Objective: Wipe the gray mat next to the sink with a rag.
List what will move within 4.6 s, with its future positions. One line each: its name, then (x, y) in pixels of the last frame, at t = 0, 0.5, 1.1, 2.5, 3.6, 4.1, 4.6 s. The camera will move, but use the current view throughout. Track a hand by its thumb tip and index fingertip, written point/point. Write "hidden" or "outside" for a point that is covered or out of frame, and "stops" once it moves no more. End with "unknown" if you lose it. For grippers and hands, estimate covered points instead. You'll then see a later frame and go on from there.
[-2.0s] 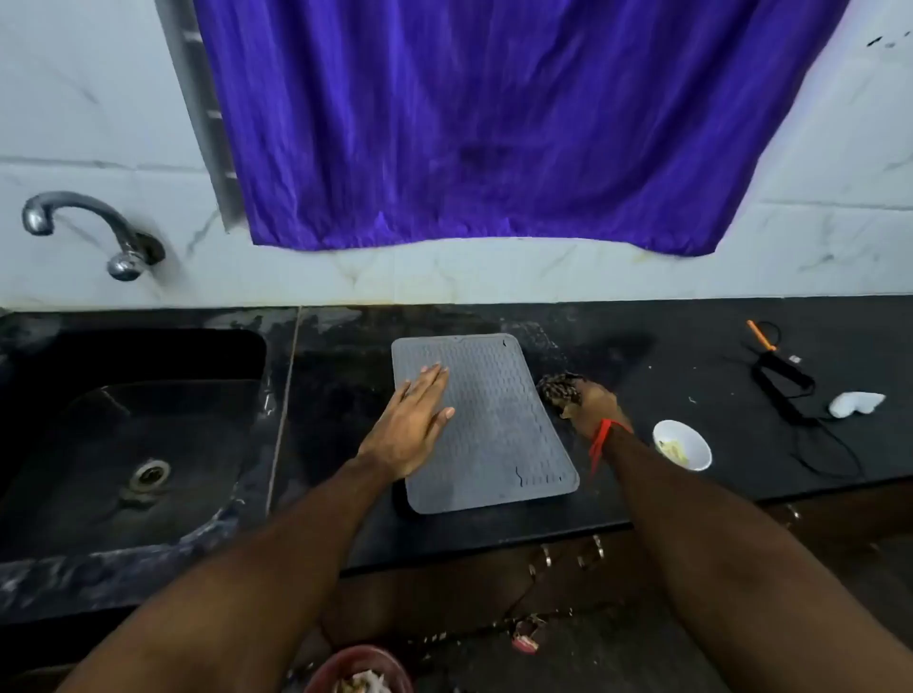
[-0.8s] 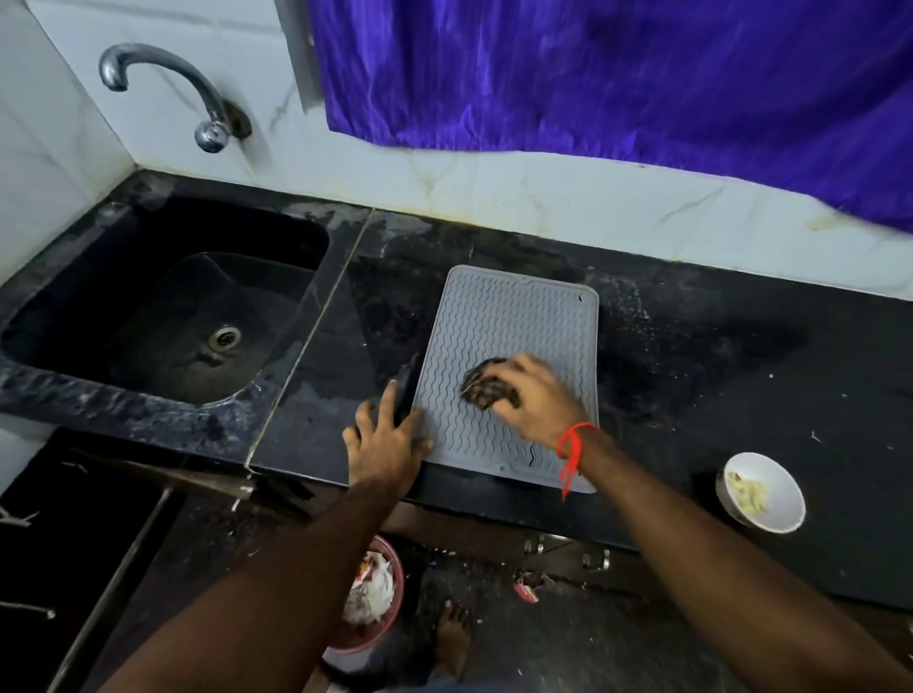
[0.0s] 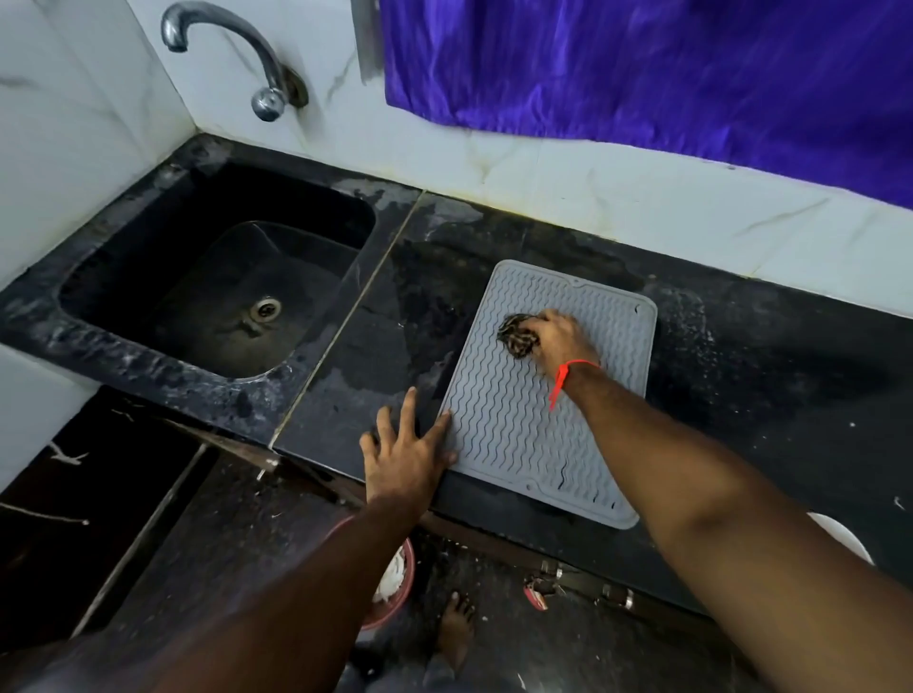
dark brown patterned rag: (519, 334) (479, 399) (459, 436) (459, 423) (495, 357) (515, 290) (478, 422)
left hand: (454, 449)/(446, 403) (452, 451)/(447, 406) (432, 458)/(429, 393) (432, 446)/(404, 391) (452, 456)/(404, 401) stops
right hand: (545, 346)/(523, 325) (489, 422)/(480, 396) (473, 447)/(449, 420) (465, 434)/(449, 416) (513, 359)/(480, 353) (526, 297)/(503, 283) (493, 419)/(453, 414)

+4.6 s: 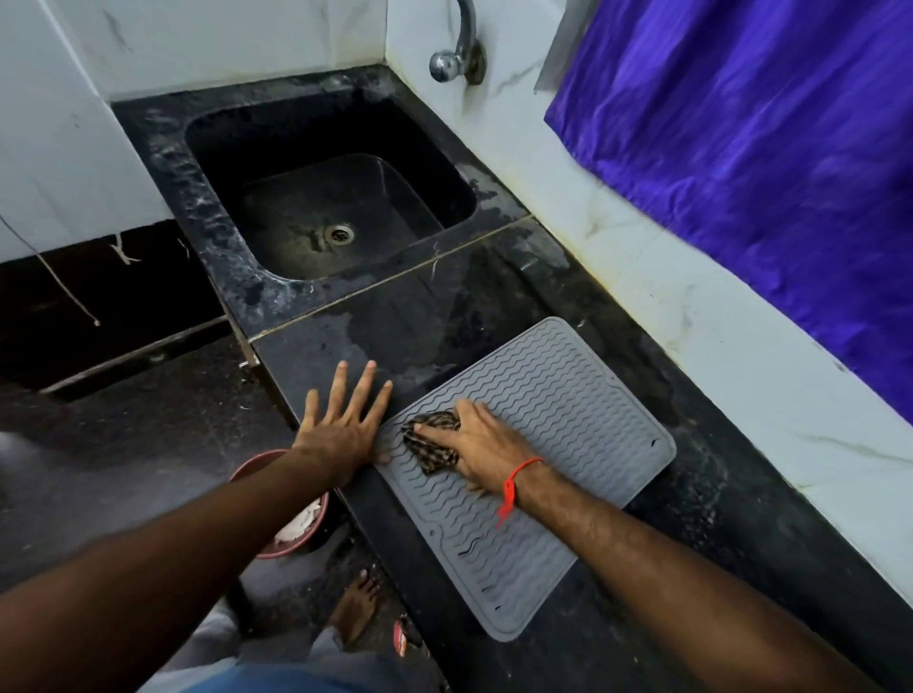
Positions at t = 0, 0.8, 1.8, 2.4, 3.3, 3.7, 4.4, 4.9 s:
dark brown patterned rag: (432, 442) (541, 359) (524, 385) (410, 470) (437, 456) (540, 395) (411, 492) (576, 375)
right hand: (447, 448)/(416, 419) (557, 373)/(533, 343) (528, 402)/(520, 374) (427, 489)/(399, 454) (452, 481)/(426, 436) (546, 419)/(532, 377) (435, 513)/(397, 476) (582, 406)/(574, 362)

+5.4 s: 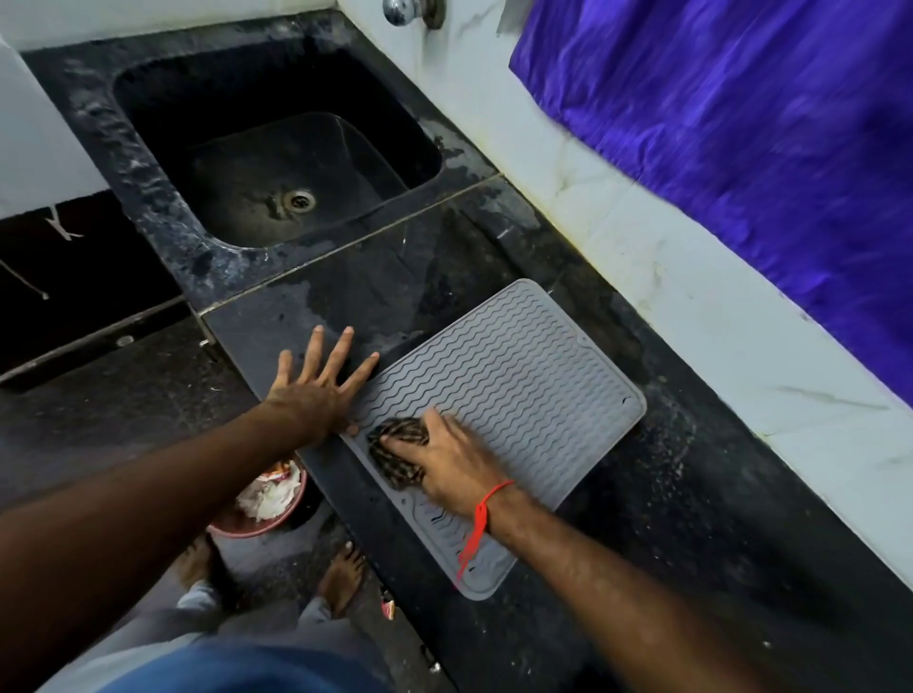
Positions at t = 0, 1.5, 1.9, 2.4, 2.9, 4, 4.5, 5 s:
dark brown patterned rag: (398, 450) (541, 309) (425, 401) (520, 356) (473, 382) (411, 454) (575, 330) (418, 490)
left hand: (358, 429)/(372, 352) (367, 427)/(361, 341) (357, 437)/(374, 362) (366, 448)/(374, 364) (364, 448)/(379, 363) (359, 442)/(383, 368) stops
right hand: (416, 468)/(382, 439) (544, 331)/(535, 294) (429, 412)/(418, 377) (527, 388)/(512, 340) (492, 407)/(468, 364) (450, 474)/(401, 442) (585, 353)/(569, 319) (451, 500)/(409, 485)

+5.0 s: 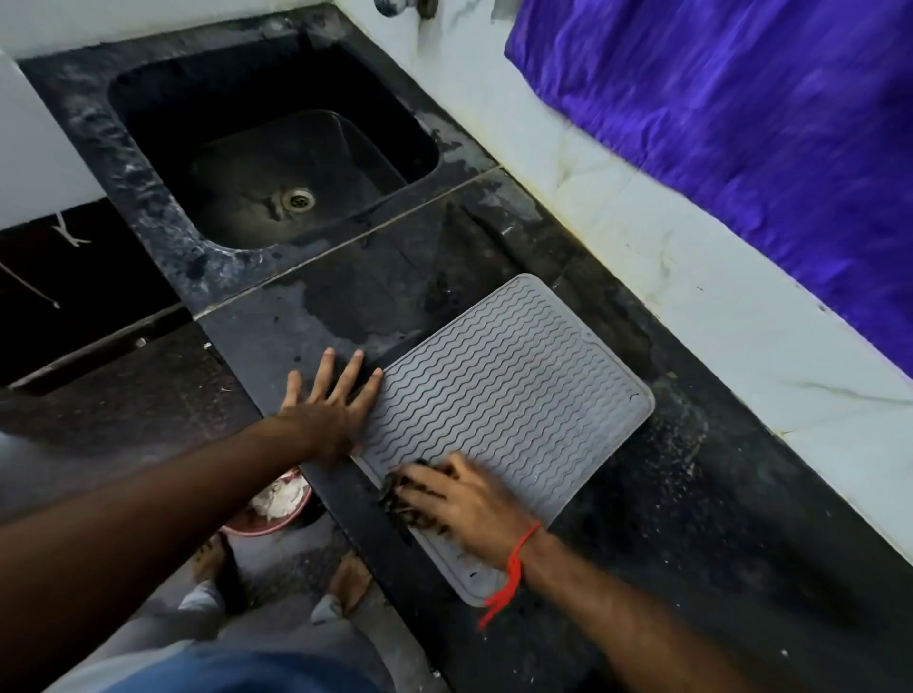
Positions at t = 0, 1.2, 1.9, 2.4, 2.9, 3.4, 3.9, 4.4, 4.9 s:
dark brown patterned rag: (414, 494) (549, 339) (408, 489) (543, 365) (501, 413) (433, 458) (591, 339) (486, 426) (493, 405)
right hand: (447, 504)/(404, 489) (557, 369)/(546, 324) (427, 522)/(400, 466) (547, 383)/(548, 357) (512, 426)/(495, 389) (436, 493)/(432, 446) (599, 352)/(591, 332) (488, 457)/(489, 410) (497, 420)/(493, 392)

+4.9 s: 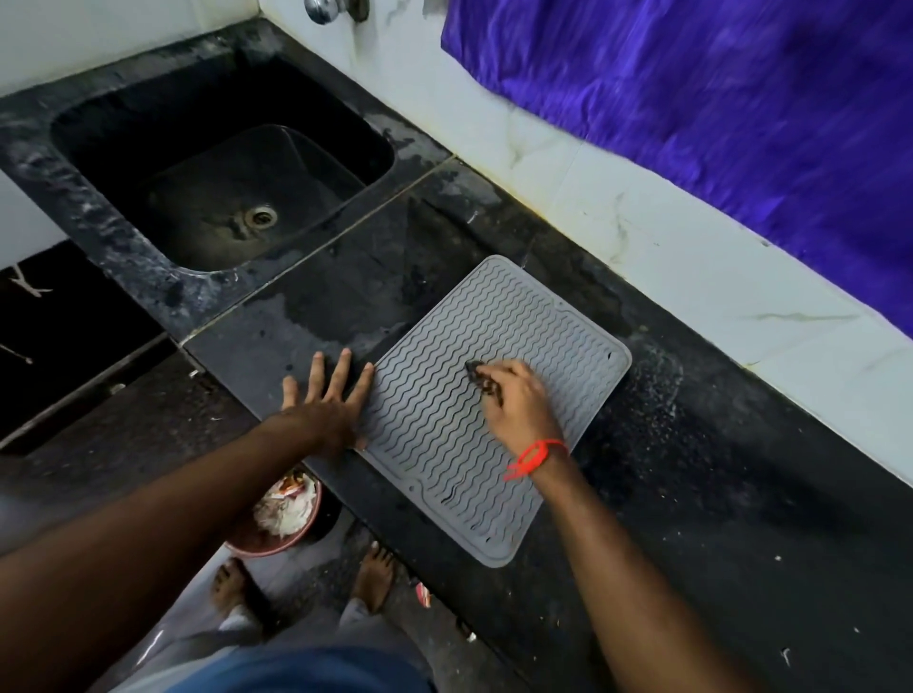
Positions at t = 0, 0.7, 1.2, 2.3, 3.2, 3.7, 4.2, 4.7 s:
dark brown patterned rag: (484, 380) (522, 324) (514, 315) (446, 373) (426, 455) (454, 464) (517, 378) (511, 391)
right hand: (489, 393)/(481, 368) (524, 327)/(515, 310) (519, 326)/(514, 310) (442, 393)/(446, 368) (419, 476)/(427, 447) (457, 489)/(454, 456) (520, 399)/(519, 374) (508, 374)/(495, 366)

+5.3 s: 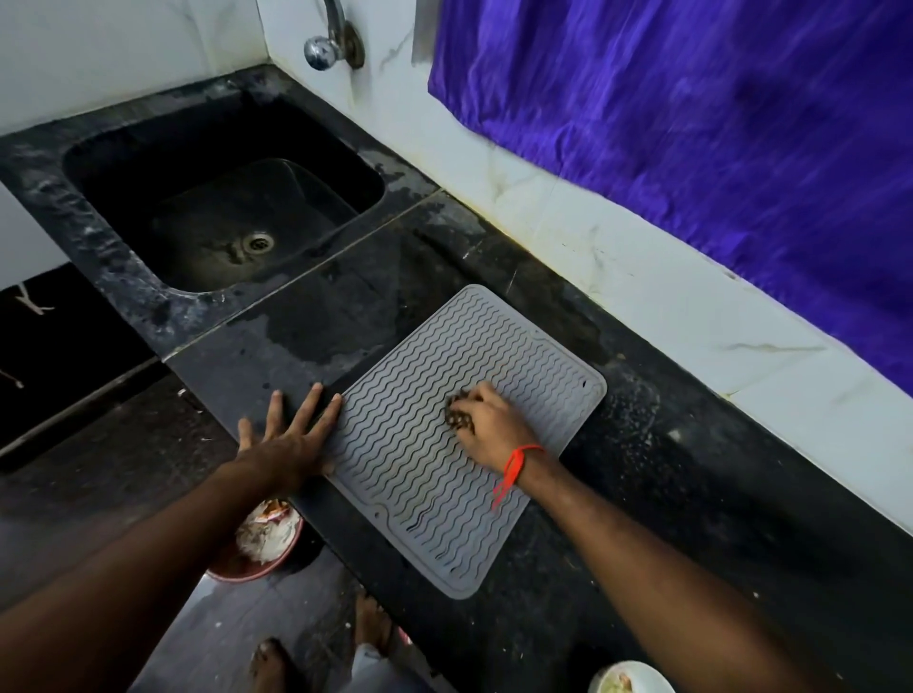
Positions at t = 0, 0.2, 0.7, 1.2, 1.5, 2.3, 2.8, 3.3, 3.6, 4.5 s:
dark brown patterned rag: (459, 413) (502, 376) (409, 449) (542, 358) (505, 380) (534, 342) (375, 511) (523, 331) (438, 416) (390, 539)
right hand: (458, 425)/(452, 405) (503, 355)/(494, 352) (403, 472)/(409, 444) (545, 365)/(542, 346) (503, 396)/(504, 375) (538, 352)/(536, 335) (372, 531)/(369, 514) (530, 339)/(529, 325) (436, 437)/(435, 413) (384, 571)/(382, 543)

